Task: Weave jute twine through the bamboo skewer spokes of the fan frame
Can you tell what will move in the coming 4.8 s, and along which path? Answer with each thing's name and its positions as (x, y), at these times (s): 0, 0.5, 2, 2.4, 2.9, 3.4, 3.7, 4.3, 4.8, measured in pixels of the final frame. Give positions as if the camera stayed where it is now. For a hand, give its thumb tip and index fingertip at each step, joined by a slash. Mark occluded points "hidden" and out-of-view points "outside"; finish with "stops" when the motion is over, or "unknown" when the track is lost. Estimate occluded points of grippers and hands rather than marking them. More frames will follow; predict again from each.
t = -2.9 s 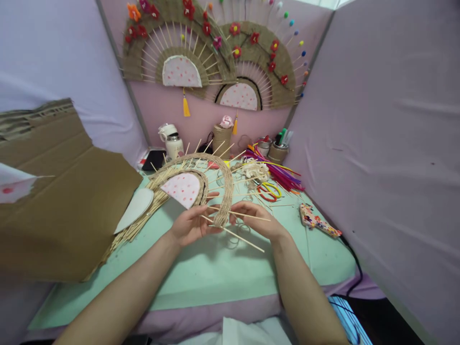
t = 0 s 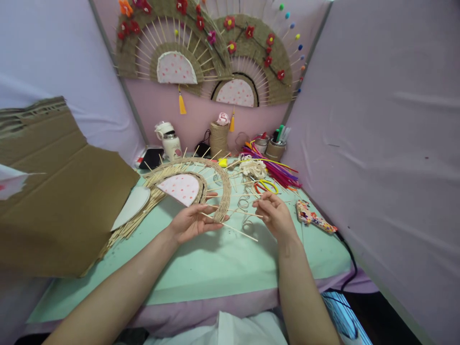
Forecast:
semicircular skewer fan frame: (197, 178) (206, 181) (211, 181) (214, 183) (214, 180) (211, 177) (221, 184) (214, 179) (218, 183)
jute twine strand: (248, 202) (246, 203) (255, 198) (254, 196) (258, 196) (262, 197) (254, 197) (228, 186) (231, 187)
left hand: (208, 207)/(217, 194) (214, 216)/(225, 206) (213, 219)/(225, 212) (213, 220)/(226, 216) (209, 219)/(222, 216) (192, 223)/(207, 223) (193, 228)/(210, 230) (197, 222)/(212, 221) (192, 191)/(205, 189)
right hand: (260, 201)/(264, 200) (252, 204)/(253, 199) (265, 196)/(268, 191) (261, 198)/(262, 192) (272, 193)/(273, 190) (271, 194)/(274, 191) (254, 195)/(254, 193) (230, 181)/(230, 175) (234, 185)/(232, 178)

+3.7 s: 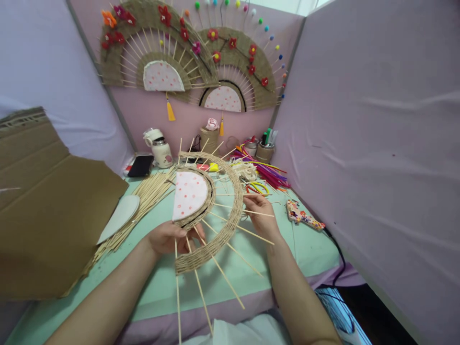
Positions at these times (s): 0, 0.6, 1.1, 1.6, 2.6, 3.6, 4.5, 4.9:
semicircular skewer fan frame: (211, 190) (203, 185) (208, 189) (197, 187) (202, 191) (203, 192) (197, 209) (196, 212)
jute twine strand: (244, 200) (218, 191) (221, 191) (237, 189) (242, 186) (244, 189) stops
left hand: (183, 235)/(200, 236) (188, 229)/(203, 227) (182, 198)/(196, 195) (177, 199)/(186, 192) (179, 204)/(187, 196) (180, 207)/(187, 195) (184, 201)/(186, 202) (186, 203)/(185, 207)
right hand: (243, 199)/(245, 197) (220, 186)/(220, 180) (223, 190)/(222, 183) (235, 179)/(237, 184) (244, 178)/(243, 180) (243, 177)/(244, 183) (237, 182)/(239, 187) (244, 184)/(242, 185)

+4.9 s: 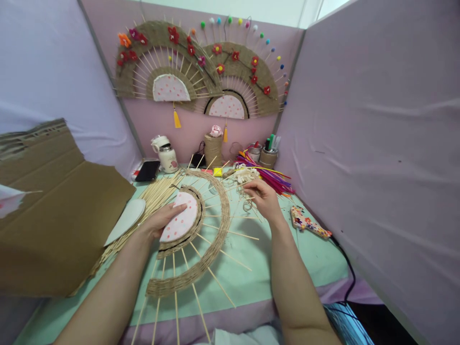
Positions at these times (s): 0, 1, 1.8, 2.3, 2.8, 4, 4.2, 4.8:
semicircular skewer fan frame: (199, 217) (202, 221) (199, 214) (192, 211) (201, 216) (206, 218) stops
jute twine strand: (246, 196) (252, 194) (234, 191) (217, 171) (237, 170) (239, 169) (237, 170) (226, 175)
left hand: (189, 207)/(189, 211) (194, 214)/(192, 217) (187, 207)/(189, 208) (179, 202)/(183, 204) (188, 208)/(194, 210) (194, 211)/(196, 216) (196, 212)/(199, 216) (194, 210)/(196, 213)
right hand: (246, 189)/(245, 190) (254, 187)/(256, 186) (225, 179)/(227, 183) (207, 163)/(209, 163) (235, 157)/(235, 154) (240, 161)/(240, 155) (238, 162)/(238, 157) (224, 166)/(229, 165)

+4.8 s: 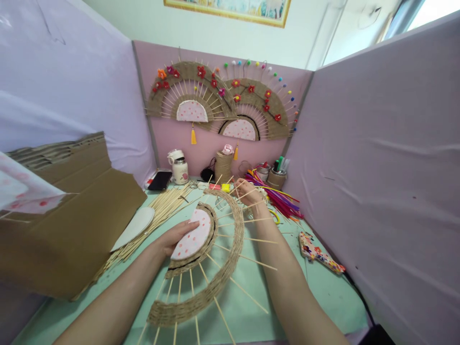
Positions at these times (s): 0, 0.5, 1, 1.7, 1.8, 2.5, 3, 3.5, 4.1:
semicircular skewer fan frame: (213, 233) (210, 226) (210, 226) (208, 225) (204, 224) (180, 222) (189, 221) (208, 231) (204, 241)
jute twine strand: (236, 193) (221, 196) (223, 197) (219, 200) (223, 200) (252, 183) (248, 195) (220, 194) (219, 189)
left hand: (202, 224)/(203, 228) (197, 219)/(200, 219) (195, 220)/(198, 215) (191, 217)/(199, 217) (187, 216)/(196, 215) (168, 207)/(179, 207) (176, 211)/(184, 212) (193, 220)/(199, 220) (189, 193)/(199, 198)
right hand: (235, 183)/(239, 183) (215, 187)/(219, 185) (218, 192)/(219, 190) (221, 199)/(216, 194) (223, 202)/(219, 198) (273, 170)/(269, 180) (256, 196)/(254, 192) (219, 180)/(213, 180) (214, 188)/(217, 190)

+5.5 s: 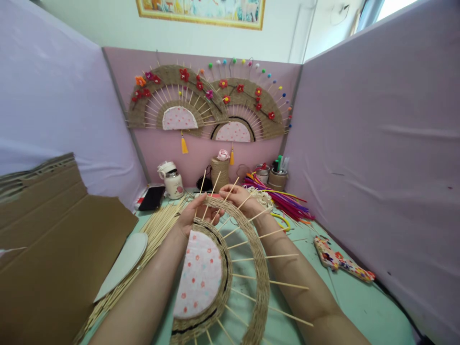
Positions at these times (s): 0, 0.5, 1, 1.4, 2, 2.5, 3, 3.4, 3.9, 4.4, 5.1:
jute twine strand: (222, 198) (237, 196) (225, 180) (217, 187) (217, 196) (222, 196) (228, 189) (216, 178) (223, 180) (231, 204) (226, 210)
left hand: (208, 194)/(224, 196) (209, 194)/(225, 194) (208, 193)/(225, 193) (209, 193)/(227, 194) (203, 188)/(223, 192) (205, 191)/(220, 189) (207, 192)/(216, 194) (209, 193)/(220, 196) (209, 194)/(223, 196) (207, 195)/(219, 195) (205, 191)/(206, 194)
right hand: (218, 193)/(221, 193) (238, 193)/(238, 193) (224, 170)/(224, 168) (213, 180)/(215, 181) (213, 205)/(214, 204) (218, 199)/(218, 199) (227, 183)/(228, 183) (215, 168)/(216, 166) (232, 175)/(232, 172) (235, 207)/(231, 206) (233, 209)/(230, 206)

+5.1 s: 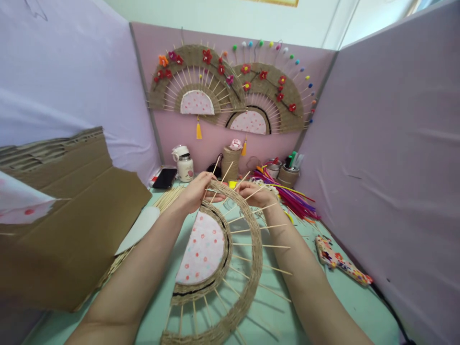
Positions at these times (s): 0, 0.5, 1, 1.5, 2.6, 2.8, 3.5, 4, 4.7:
semicircular skewer fan frame: (228, 246) (226, 244) (226, 244) (227, 244) (224, 246) (224, 247) (223, 247) (214, 241) (210, 237)
jute twine strand: (233, 196) (232, 195) (233, 190) (239, 178) (241, 196) (240, 197) (242, 195) (249, 191) (251, 185)
left hand: (216, 176)/(216, 178) (211, 177)/(212, 178) (221, 181)/(221, 180) (222, 183)/(222, 181) (220, 182)/(223, 176) (219, 182)/(224, 179) (213, 183)/(219, 181) (198, 171)/(208, 170) (190, 168)/(198, 167)
right hand: (240, 196)/(237, 193) (239, 194)/(239, 192) (242, 189)/(240, 187) (253, 178)/(251, 173) (248, 201)/(243, 200) (247, 204)/(242, 202) (249, 200)/(243, 199) (251, 189)/(247, 190) (263, 177)/(258, 185)

